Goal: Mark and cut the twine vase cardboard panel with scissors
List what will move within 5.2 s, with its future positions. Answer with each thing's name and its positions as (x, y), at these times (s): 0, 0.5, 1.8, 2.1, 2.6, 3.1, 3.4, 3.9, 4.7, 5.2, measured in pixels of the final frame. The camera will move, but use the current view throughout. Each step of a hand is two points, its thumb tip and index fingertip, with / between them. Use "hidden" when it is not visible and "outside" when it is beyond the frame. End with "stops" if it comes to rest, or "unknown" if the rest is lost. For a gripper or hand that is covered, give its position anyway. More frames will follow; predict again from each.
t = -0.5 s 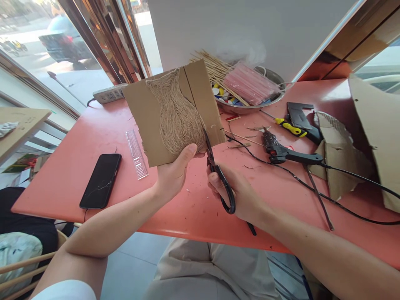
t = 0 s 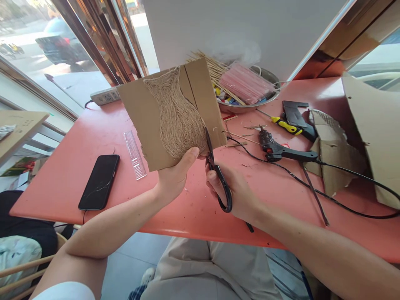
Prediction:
cardboard panel with twine vase: (174, 114) (178, 117) (185, 107) (186, 124) (184, 127) (184, 127) (184, 127) (184, 127) (189, 131) (183, 126)
black-handled scissors: (214, 167) (214, 167) (225, 150) (227, 157) (226, 160) (227, 160) (227, 161) (225, 162) (223, 160) (222, 159)
left hand: (200, 144)/(195, 147) (202, 143)/(199, 150) (190, 171)/(196, 151) (181, 135)/(178, 119) (190, 139)/(173, 112) (193, 141)/(174, 109) (195, 143)/(177, 111) (193, 142)/(176, 110) (189, 138)/(184, 119) (188, 139)/(176, 111)
right hand: (205, 167)/(209, 179) (207, 166)/(209, 178) (214, 152)/(225, 169) (222, 158)/(237, 171) (210, 161)/(232, 175) (207, 160)/(237, 174) (208, 164)/(240, 171) (202, 162)/(230, 176) unknown

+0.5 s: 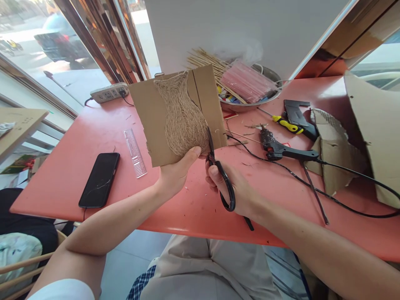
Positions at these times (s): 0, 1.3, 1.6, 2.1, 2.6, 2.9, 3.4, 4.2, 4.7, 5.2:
cardboard panel with twine vase: (179, 115) (187, 105) (187, 122) (186, 124) (185, 125) (185, 125) (185, 125) (190, 129) (184, 124) (187, 129)
black-handled scissors: (215, 165) (226, 148) (229, 155) (227, 158) stops
left hand: (204, 141)/(200, 149) (191, 169)/(197, 149) (183, 133)/(179, 117) (191, 137)/(174, 109) (194, 139)/(176, 107) (196, 141)/(178, 109) (195, 140)/(177, 108) (190, 136)/(185, 117) (189, 137)/(177, 109) (192, 140)/(182, 111)
right hand: (209, 164)/(209, 176) (215, 150)/(226, 167) (223, 156)/(238, 169) (211, 159)/(233, 173) (209, 158)/(238, 173) (209, 163)/(241, 170) (203, 160)/(231, 175) unknown

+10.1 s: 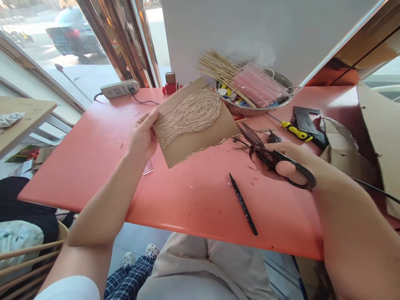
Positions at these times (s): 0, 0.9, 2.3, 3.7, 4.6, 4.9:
cardboard panel with twine vase: (194, 121) (204, 99) (214, 110) (211, 103) (210, 110) (213, 113)
black-handled scissors: (266, 154) (273, 136) (230, 170) (226, 168) (225, 169) (227, 172)
left hand: (160, 106)/(155, 115) (205, 138)/(193, 132) (223, 151)/(204, 143) (220, 151)/(203, 150) (219, 141)/(204, 150) (215, 139)/(201, 153)
right hand: (285, 154)/(262, 167) (278, 150)/(245, 151) (217, 180)/(228, 181) (216, 170)/(236, 186) (210, 174)/(236, 185) (222, 178)/(234, 184)

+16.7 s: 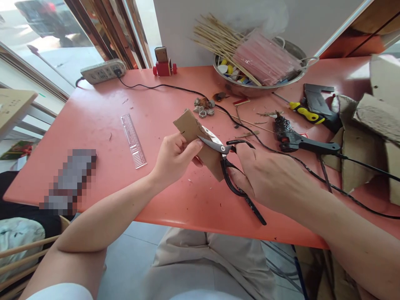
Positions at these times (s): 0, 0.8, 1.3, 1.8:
left hand: (204, 144)/(202, 152) (206, 140)/(197, 152) (211, 137)/(192, 149) (208, 143)/(196, 150)
right hand: (228, 162)/(234, 163) (222, 157)/(226, 160) (226, 158)/(234, 173) (224, 157)/(226, 159)

